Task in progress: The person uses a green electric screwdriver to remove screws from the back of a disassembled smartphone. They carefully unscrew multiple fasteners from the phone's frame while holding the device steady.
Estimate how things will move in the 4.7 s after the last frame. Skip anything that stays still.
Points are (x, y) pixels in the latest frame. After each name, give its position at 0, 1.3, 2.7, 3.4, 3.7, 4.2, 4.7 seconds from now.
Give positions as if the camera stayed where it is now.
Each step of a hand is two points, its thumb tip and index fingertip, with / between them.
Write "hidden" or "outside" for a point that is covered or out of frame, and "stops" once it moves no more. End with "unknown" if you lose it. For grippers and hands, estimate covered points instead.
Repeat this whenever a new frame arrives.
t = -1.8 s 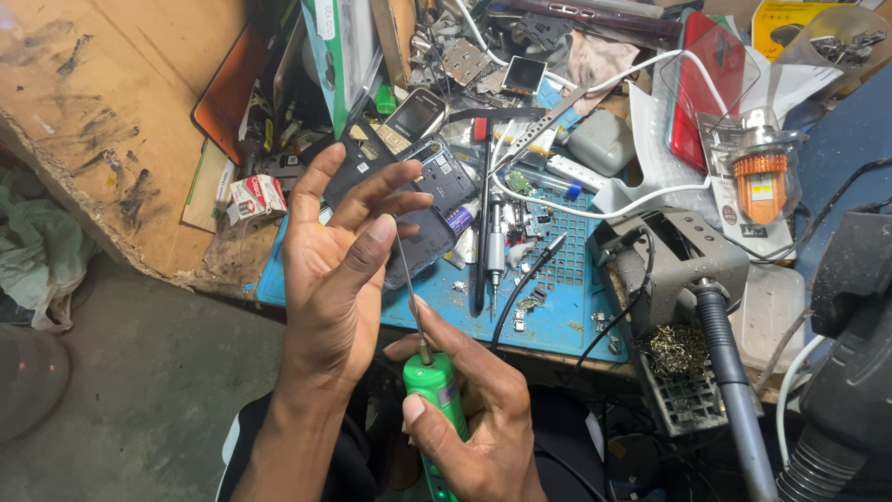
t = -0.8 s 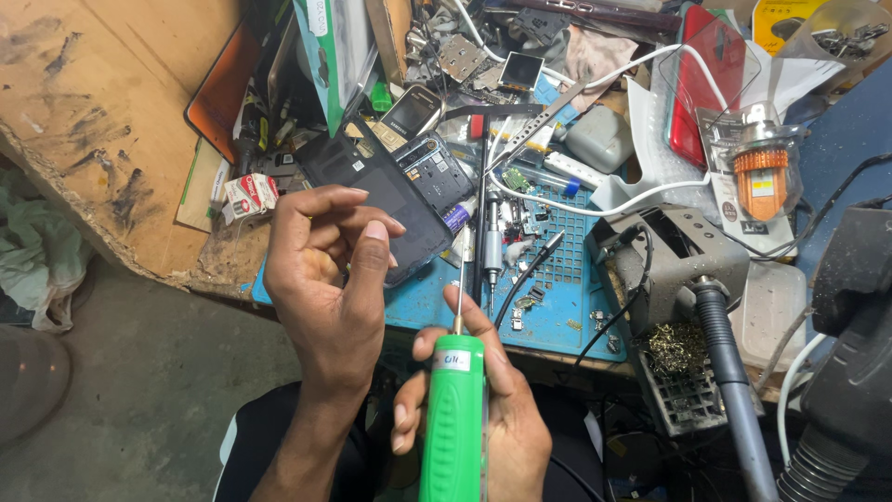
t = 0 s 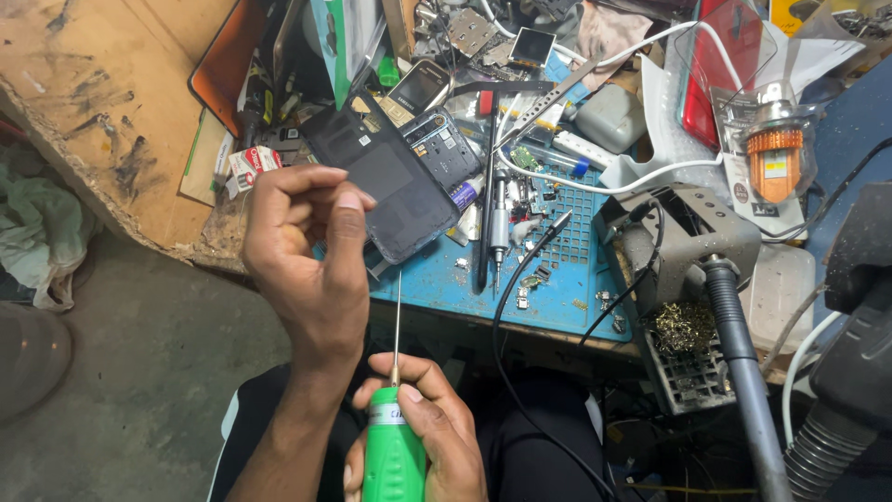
green electric screwdriver: (394, 434) (469, 321) (455, 350) (438, 351) (434, 341) (424, 353) (424, 351)
black smartphone back cover: (381, 177) (381, 177) (404, 193) (342, 134) (329, 131) stops
left hand: (349, 192)/(338, 185) (362, 207)/(310, 176) (336, 211)/(306, 182) (314, 186)/(282, 132) (276, 186)/(271, 125) stops
right hand: (415, 392)/(377, 365) (445, 262)/(462, 205) (438, 302)/(442, 230) (438, 300)/(441, 225) (430, 309)/(420, 238) (402, 324)/(399, 253) (398, 332)/(393, 260)

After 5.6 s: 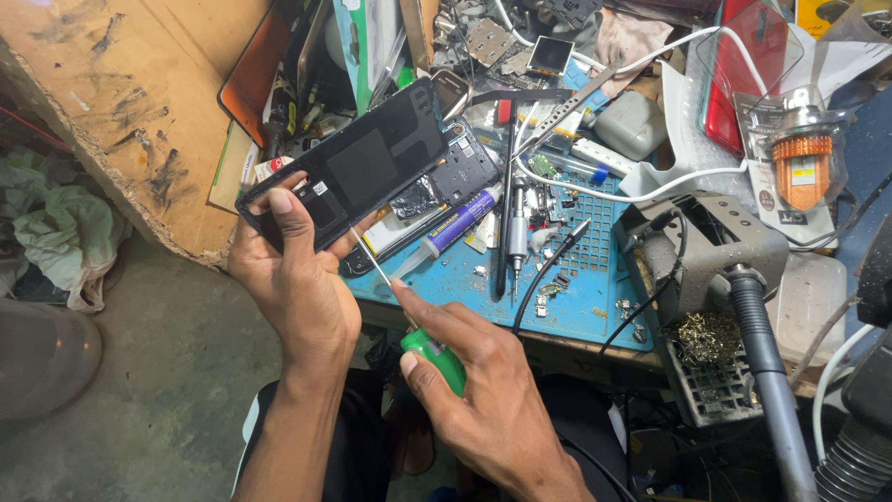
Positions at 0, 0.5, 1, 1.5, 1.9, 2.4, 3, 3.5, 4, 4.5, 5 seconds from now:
black smartphone back cover: (346, 170) (345, 176) (348, 179) (353, 181) (356, 184) (358, 185) (359, 186) (358, 185) stops
left hand: (279, 187)/(306, 179) (281, 185)/(304, 182) (282, 189)/(305, 188) (291, 191)/(309, 188) (296, 193)/(312, 189) (299, 194)/(311, 188) (300, 192)/(310, 183) (299, 194)/(312, 188) (295, 195)/(311, 190) stops
right hand: (409, 365)/(400, 286) (411, 367)/(403, 288) (422, 361)/(413, 274) (410, 374)/(395, 284) (418, 368)/(402, 282) (419, 363)/(403, 275) (422, 366)/(409, 278) (422, 366)/(415, 279) (434, 360)/(429, 275) (422, 369)/(413, 284) (419, 371)/(411, 286)

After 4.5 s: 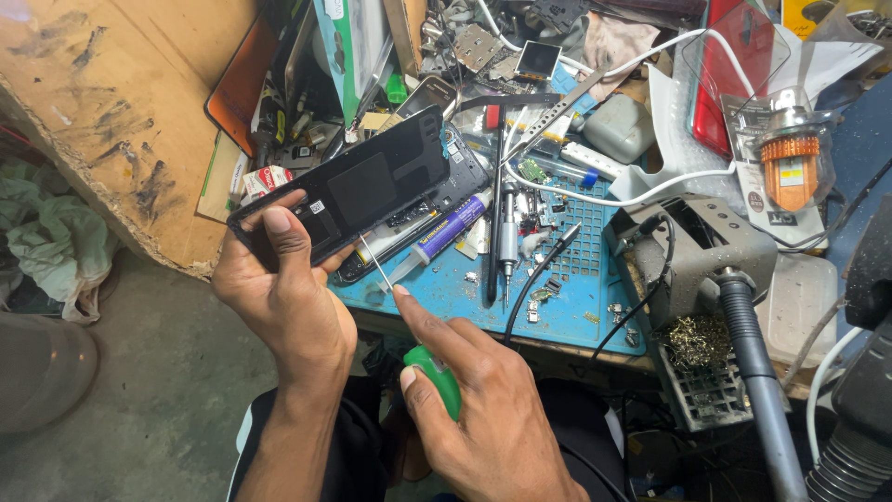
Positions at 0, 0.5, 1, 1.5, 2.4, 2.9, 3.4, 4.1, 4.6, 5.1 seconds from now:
right hand: (415, 378)/(404, 292) (411, 380)/(402, 294) (413, 384)/(403, 297) (411, 382)/(401, 295) (416, 385)/(404, 299) (417, 386)/(407, 302) (417, 385)/(407, 298) (416, 381)/(407, 298) (418, 376)/(414, 293) (428, 367)/(429, 284)

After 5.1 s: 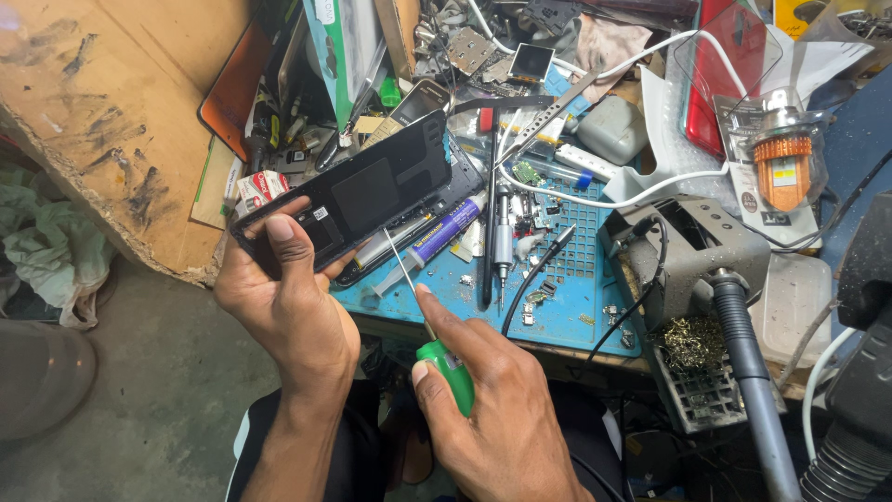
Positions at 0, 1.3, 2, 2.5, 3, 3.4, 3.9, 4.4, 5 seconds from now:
green electric screwdriver: (447, 374) (458, 366) (463, 364) stops
left hand: (283, 212)/(300, 206) (288, 217)/(303, 209) (290, 215)/(308, 214) (291, 219)/(303, 211) (290, 221)/(305, 211) (292, 221)/(304, 212) (292, 222)/(305, 213) (292, 223)/(311, 221) (294, 226)/(311, 218)
right hand: (425, 372)/(425, 288) (437, 362)/(444, 282) (435, 343)/(451, 272) (440, 345)/(457, 287) (436, 346)/(454, 282) (437, 343)/(455, 278) (440, 340)/(457, 283) (445, 341)/(460, 289) (434, 339)/(455, 272)

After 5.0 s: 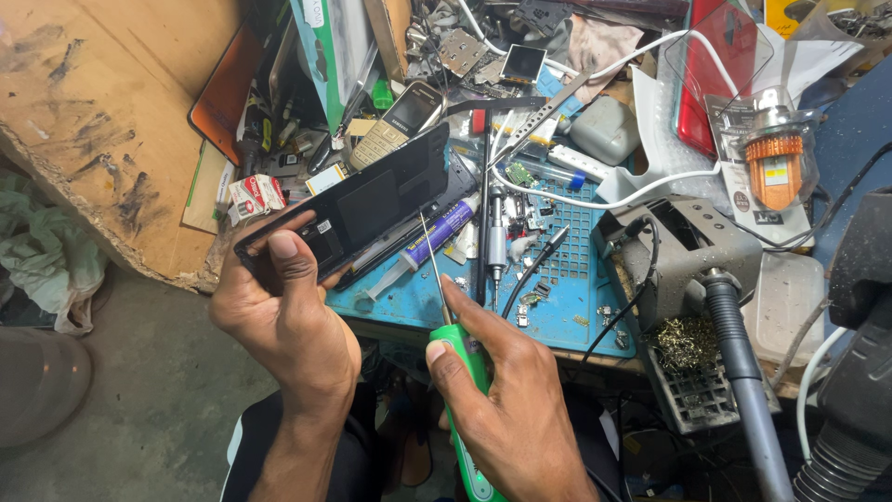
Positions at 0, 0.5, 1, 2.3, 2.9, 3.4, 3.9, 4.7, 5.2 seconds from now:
green electric screwdriver: (461, 365) (455, 368) (450, 374) (456, 370) (452, 373) (456, 370) (448, 378) (420, 407) (403, 424)
left hand: (288, 230)/(306, 222) (284, 228)/(298, 215) (286, 231)/(305, 220) (296, 230)/(311, 220) (295, 223)/(309, 216) (298, 226)/(311, 218) (292, 226)/(307, 216) (274, 223)/(302, 216) (270, 224)/(301, 212)
right hand: (430, 341)/(451, 274) (430, 359)/(442, 284) (425, 370)/(435, 293) (431, 366)/(445, 294) (427, 371)/(437, 298) (430, 362)/(442, 293) (423, 373)/(429, 299) (396, 413)/(396, 330) (380, 436)/(375, 346)

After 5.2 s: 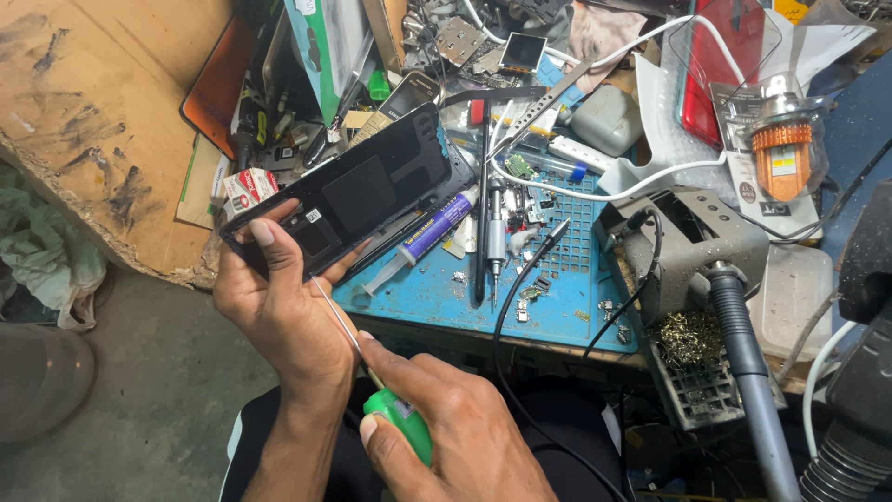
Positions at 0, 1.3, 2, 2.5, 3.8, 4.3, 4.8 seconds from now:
green electric screwdriver: (401, 421) (441, 368) (448, 357) (418, 378) (418, 384) (422, 383) (414, 388)
black smartphone back cover: (340, 195) (358, 198) (390, 205) (367, 200) (379, 209) stops
left hand: (261, 219)/(294, 206) (250, 230)/(311, 200) (307, 225)/(328, 208) (234, 227)/(314, 179) (233, 234)/(328, 184) (233, 228)/(326, 181) (236, 231)/(338, 179)
right hand: (377, 433)/(372, 342) (415, 350)/(425, 278) (427, 330)/(445, 243) (388, 387)/(380, 293) (392, 392)/(380, 294) (395, 390)/(384, 290) (386, 395)/(377, 298)

